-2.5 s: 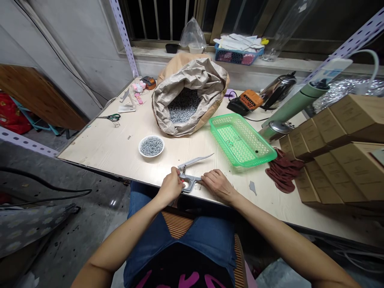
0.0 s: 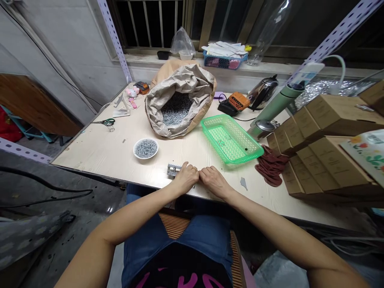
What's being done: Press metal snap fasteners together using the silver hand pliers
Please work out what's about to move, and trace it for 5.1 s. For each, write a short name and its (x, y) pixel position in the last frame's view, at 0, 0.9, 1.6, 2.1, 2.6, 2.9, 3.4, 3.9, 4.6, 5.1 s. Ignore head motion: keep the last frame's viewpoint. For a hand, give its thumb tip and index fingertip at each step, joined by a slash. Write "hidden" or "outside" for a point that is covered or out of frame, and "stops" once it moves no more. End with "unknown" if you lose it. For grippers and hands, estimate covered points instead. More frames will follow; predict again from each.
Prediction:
left hand: (194, 174)/(194, 177) (171, 179)/(168, 185) (169, 167)/(170, 169) (161, 156)/(162, 152) (142, 144)/(145, 143) (163, 165)/(162, 158) (172, 177)/(169, 170) (171, 178)/(166, 167) (171, 181)/(163, 161) (171, 182)/(164, 165)
right hand: (201, 173)/(200, 177) (196, 180)/(193, 159) (190, 174)/(192, 170) (195, 158)/(194, 162) (213, 142)/(214, 141) (183, 175)/(185, 171) (187, 176)/(185, 174) (187, 175)/(188, 177) stops

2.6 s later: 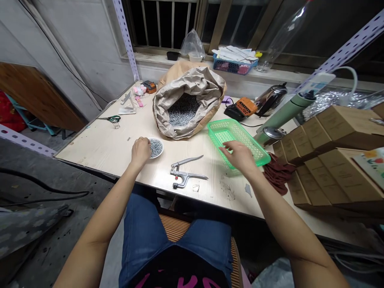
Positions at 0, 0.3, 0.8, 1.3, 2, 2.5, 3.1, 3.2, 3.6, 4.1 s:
left hand: (147, 144)/(150, 143) (168, 166)/(167, 159) (176, 179)/(173, 172) (174, 180)/(170, 169) (174, 183)/(167, 163) (175, 184)/(168, 166) stops
right hand: (220, 147)/(220, 146) (187, 178)/(189, 174) (190, 179)/(189, 177) (191, 178)/(192, 180) (193, 180)/(190, 181) (192, 181)/(190, 182) (192, 179)/(191, 180) (192, 180)/(191, 180) (191, 180)/(192, 180) (192, 184)/(187, 161)

